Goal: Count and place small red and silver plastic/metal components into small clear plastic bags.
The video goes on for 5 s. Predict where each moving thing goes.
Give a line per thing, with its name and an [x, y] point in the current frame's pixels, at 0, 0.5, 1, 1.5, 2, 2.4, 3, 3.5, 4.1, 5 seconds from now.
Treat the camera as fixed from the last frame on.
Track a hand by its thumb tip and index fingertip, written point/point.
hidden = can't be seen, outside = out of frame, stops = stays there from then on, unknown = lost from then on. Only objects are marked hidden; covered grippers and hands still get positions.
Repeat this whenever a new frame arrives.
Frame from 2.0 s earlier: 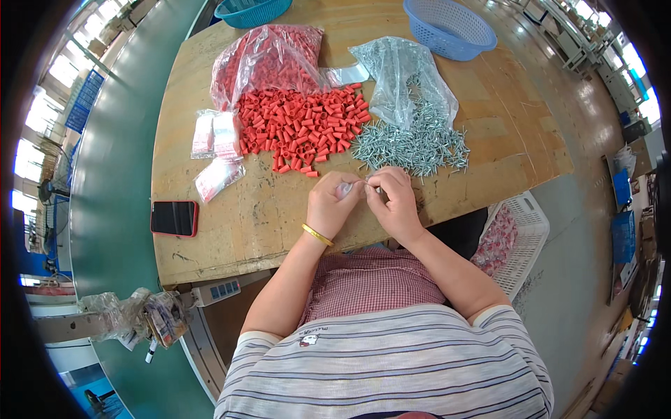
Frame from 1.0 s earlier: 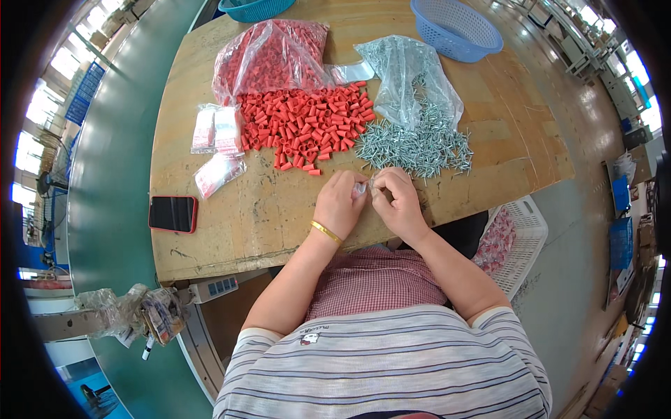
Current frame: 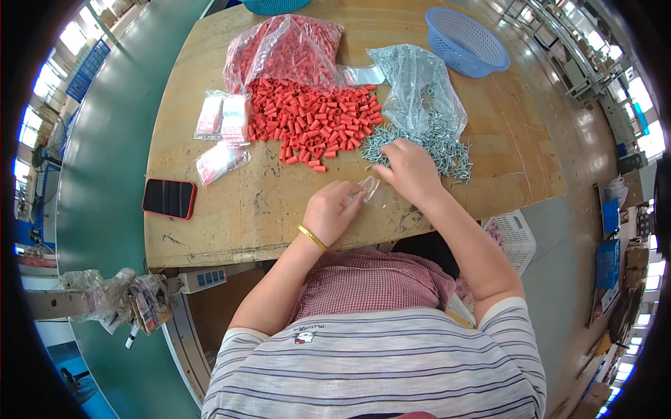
small clear zip bag: [370, 191] [371, 185] [384, 179] [383, 179] [379, 179] [373, 188] [368, 189] [364, 187] [368, 181] [377, 188]
bunch of folded clear bags: [350, 199] [357, 194] [368, 188] [367, 187] [363, 189] [357, 197] [347, 196] [349, 190] [355, 188] [346, 183]
pinch of red plastic caps: hidden hidden hidden hidden hidden hidden hidden [368, 168] [369, 179] [379, 194]
left hand: [363, 198]/[360, 191] [365, 192]/[363, 186] [373, 187]/[373, 180] [372, 186]/[373, 176] [365, 189]/[367, 181] [360, 198]/[364, 190] [355, 198]/[357, 189] [357, 189]/[355, 180] [361, 187]/[363, 178] [365, 184]/[364, 183]
right hand: [384, 162]/[390, 158] [390, 158]/[389, 152] [394, 165]/[392, 160] [394, 181]/[394, 173] [388, 158]/[386, 151] [357, 152]/[355, 148] [347, 159]/[345, 155] [366, 174]/[361, 161] [384, 182]/[380, 168] [386, 182]/[385, 185]

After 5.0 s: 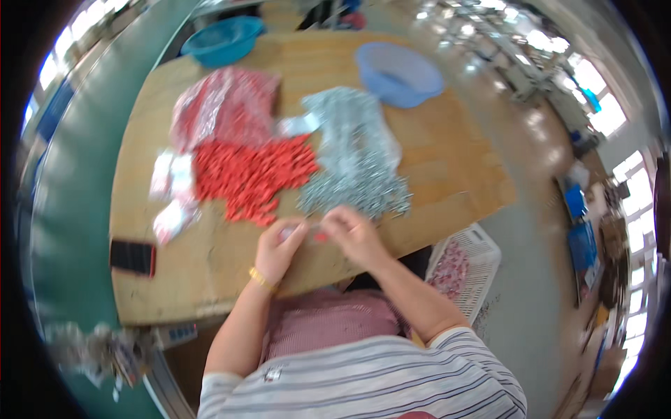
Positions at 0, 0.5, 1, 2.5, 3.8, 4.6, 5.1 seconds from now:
bunch of folded clear bags: [288, 231] [296, 231] [300, 236] [300, 230] [302, 239] [305, 239] [312, 241]
left hand: [306, 230]/[306, 229] [315, 230]/[315, 231] [307, 223]/[316, 216] [323, 232]/[320, 229] [319, 238]/[313, 237] [321, 237]/[317, 232] [318, 241]/[317, 232]
right hand: [325, 225]/[326, 228] [324, 228]/[325, 230] [440, 260]/[443, 261] [335, 226]/[336, 228] [326, 233]/[334, 229] [326, 238]/[331, 234] [332, 238]/[335, 235]

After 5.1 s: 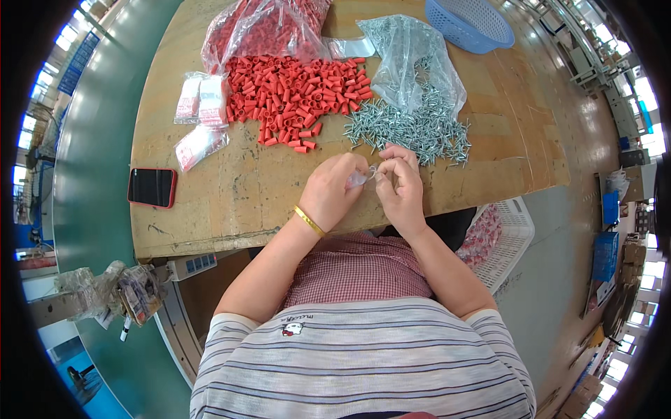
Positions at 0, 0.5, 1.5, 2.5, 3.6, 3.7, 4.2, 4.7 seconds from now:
small clear zip bag: [371, 172] [365, 184] [355, 163] [358, 163] [350, 181] [347, 181] [341, 178] [329, 167]
bunch of folded clear bags: [355, 179] [344, 203] [335, 171] [337, 173] [334, 191] [331, 193] [322, 187] [312, 177]
left hand: [363, 180]/[363, 169] [357, 205]/[359, 194] [345, 173]/[342, 167] [344, 175]/[343, 167] [336, 191]/[339, 184] [334, 194]/[335, 186] [325, 191]/[328, 180] [318, 178]/[320, 172]
right hand: [378, 178]/[383, 176] [375, 181]/[378, 179] [367, 137]/[367, 136] [365, 127]/[367, 123] [341, 139]/[334, 131] [325, 140]/[319, 133] [322, 134]/[321, 131] [331, 141]/[331, 136]

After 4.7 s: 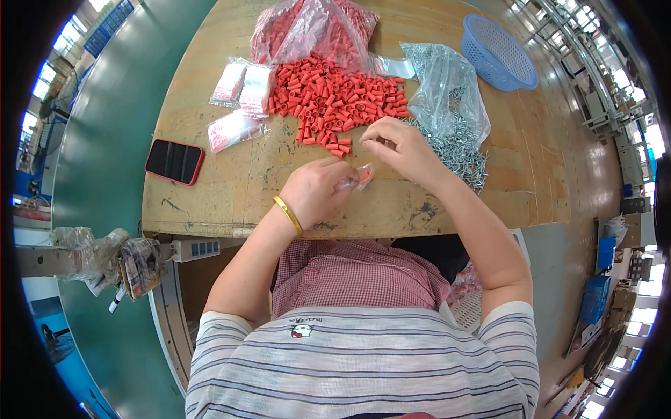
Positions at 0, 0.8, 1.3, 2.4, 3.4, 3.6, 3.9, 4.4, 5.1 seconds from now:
small clear zip bag: [364, 176] [366, 180] [377, 164] [387, 203] hidden hidden hidden hidden hidden
bunch of folded clear bags: [346, 183] [350, 184] [353, 175] [363, 181] [384, 181] [375, 177] [378, 181] [354, 166] [370, 174]
pinch of red plastic caps: [365, 176] hidden hidden [384, 205] hidden hidden hidden hidden hidden
left hand: [351, 185]/[354, 180] [355, 184]/[357, 177] [359, 176]/[365, 170] [381, 181]/[382, 182] [402, 194]/[405, 170] [395, 187]/[395, 181] [398, 190]/[396, 185] [378, 163]/[373, 164] [393, 179]/[388, 180]
right hand: [370, 153]/[369, 148] [376, 180]/[375, 170] [383, 173]/[385, 163] [402, 195]/[400, 196] [403, 184]/[404, 183] [411, 187]/[411, 183] [406, 180]/[402, 179] [417, 174]/[406, 176] [406, 181]/[401, 181]

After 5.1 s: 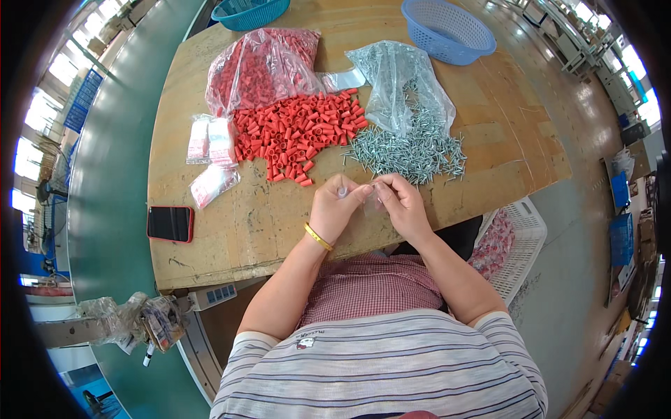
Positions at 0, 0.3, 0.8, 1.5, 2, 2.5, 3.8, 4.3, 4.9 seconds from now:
small clear zip bag: [371, 199] [373, 195] [374, 202] [367, 188] [365, 194] [371, 195] [365, 194] [372, 191] [372, 183]
bunch of folded clear bags: [343, 191] [328, 190] [339, 194] [340, 197] [350, 202] [356, 220] [352, 213] [361, 205] hidden
left hand: [366, 189]/[361, 192] [352, 182]/[358, 186] [362, 197]/[359, 195] [359, 199]/[355, 194] [357, 199]/[353, 194] [363, 218]/[368, 207] [364, 209]/[361, 204] [365, 204]/[366, 198] [364, 197]/[364, 190]
right hand: [379, 188]/[375, 188] [384, 185]/[378, 186] [377, 189]/[375, 186] [368, 197]/[374, 195] [370, 201]/[372, 200] [375, 193]/[376, 194] [405, 171]/[400, 164] [394, 162]/[390, 158] [381, 180]/[378, 174]

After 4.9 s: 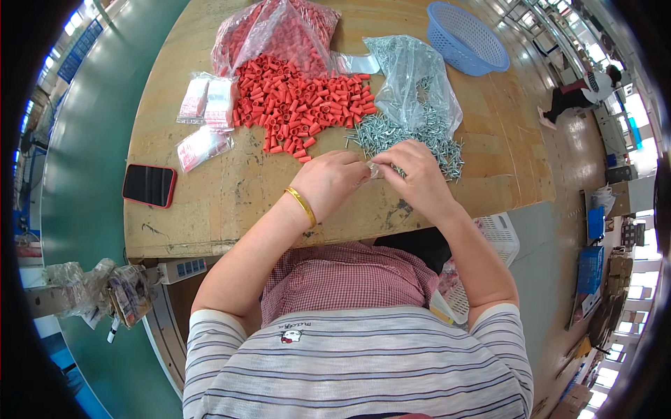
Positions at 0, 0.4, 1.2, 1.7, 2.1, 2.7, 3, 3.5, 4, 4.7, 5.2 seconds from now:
small clear zip bag: [374, 171] [365, 178] [336, 190] [349, 174] [357, 175] [362, 178] [360, 173] [354, 184] hidden hidden hidden
pinch of red plastic caps: hidden hidden hidden [349, 161] [354, 169] [359, 184] [357, 180] [352, 189] hidden hidden hidden
left hand: [363, 183]/[364, 176] [353, 192]/[355, 186] [325, 203]/[327, 196] [341, 185]/[342, 179] [350, 184]/[351, 177] [348, 174]/[349, 171] [349, 170]/[350, 168] [355, 174]/[358, 171] [348, 165]/[354, 158] [341, 165]/[351, 156] [337, 159]/[343, 155]
right hand: [384, 168]/[382, 163] [373, 160]/[367, 151] [326, 157]/[321, 149] [355, 168]/[358, 159] [371, 174]/[367, 162] [374, 166]/[371, 165] [375, 165]/[373, 167] [364, 178]/[364, 178] [487, 234]/[487, 235] [346, 179]/[346, 178] [367, 169]/[364, 168]

